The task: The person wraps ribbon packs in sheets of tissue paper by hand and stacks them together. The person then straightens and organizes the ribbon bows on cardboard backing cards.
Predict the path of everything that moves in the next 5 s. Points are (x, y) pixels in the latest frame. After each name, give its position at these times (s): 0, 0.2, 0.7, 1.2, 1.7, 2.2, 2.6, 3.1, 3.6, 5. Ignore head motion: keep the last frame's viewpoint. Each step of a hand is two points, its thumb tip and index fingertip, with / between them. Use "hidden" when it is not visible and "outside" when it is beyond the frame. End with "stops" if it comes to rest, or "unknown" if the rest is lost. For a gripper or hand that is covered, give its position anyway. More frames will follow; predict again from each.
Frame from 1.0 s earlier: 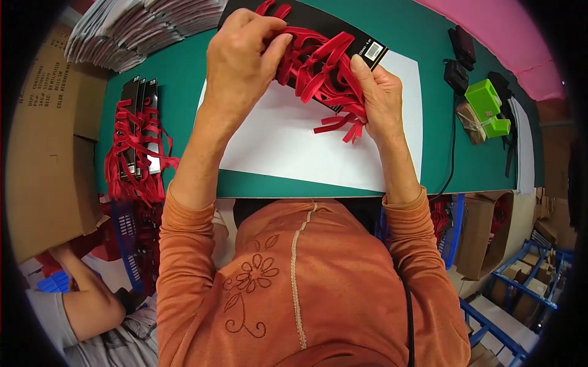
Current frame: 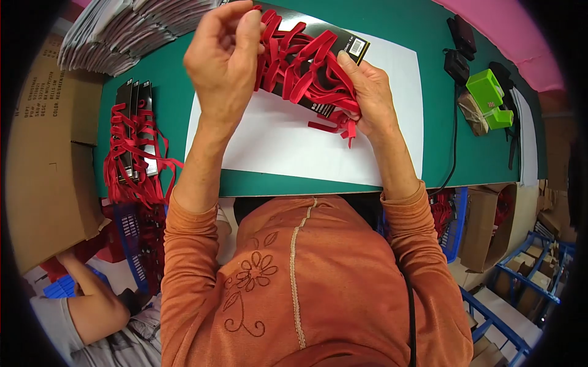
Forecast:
black card with red ribbon bows: (289, 57) (290, 59) (366, 89) (264, 91) (258, 91) (261, 92) (259, 91) (260, 93) (269, 95) (255, 92)
left hand: (269, 25)/(266, 18) (299, 44)/(301, 33) (189, 76)/(191, 70) (192, 86)/(196, 77) (197, 86)/(199, 76) (228, 79)/(217, 82) (238, 82)/(216, 86) (241, 81)/(221, 83) (208, 107)/(199, 107) (254, 201)/(246, 192)
right hand: (341, 57)/(330, 67) (339, 56)/(329, 70) (413, 78)/(406, 87) (299, 70)/(299, 84) (291, 72)/(294, 87) (292, 74)/(297, 93) (305, 81)/(311, 98) (343, 98)/(345, 103) (301, 112)/(303, 102) (368, 218)/(364, 219)

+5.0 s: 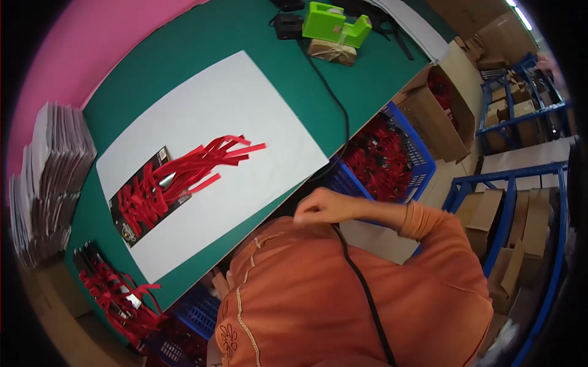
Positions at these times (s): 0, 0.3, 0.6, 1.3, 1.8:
left hand: (226, 268)/(217, 264) (229, 270)/(215, 262) (229, 270)/(214, 263) (136, 232)/(131, 225) (154, 234)/(149, 228)
right hand: (302, 221)/(302, 223) (317, 193)/(310, 193) (307, 197)/(303, 190) (242, 178)/(225, 172) (171, 208)/(159, 204)

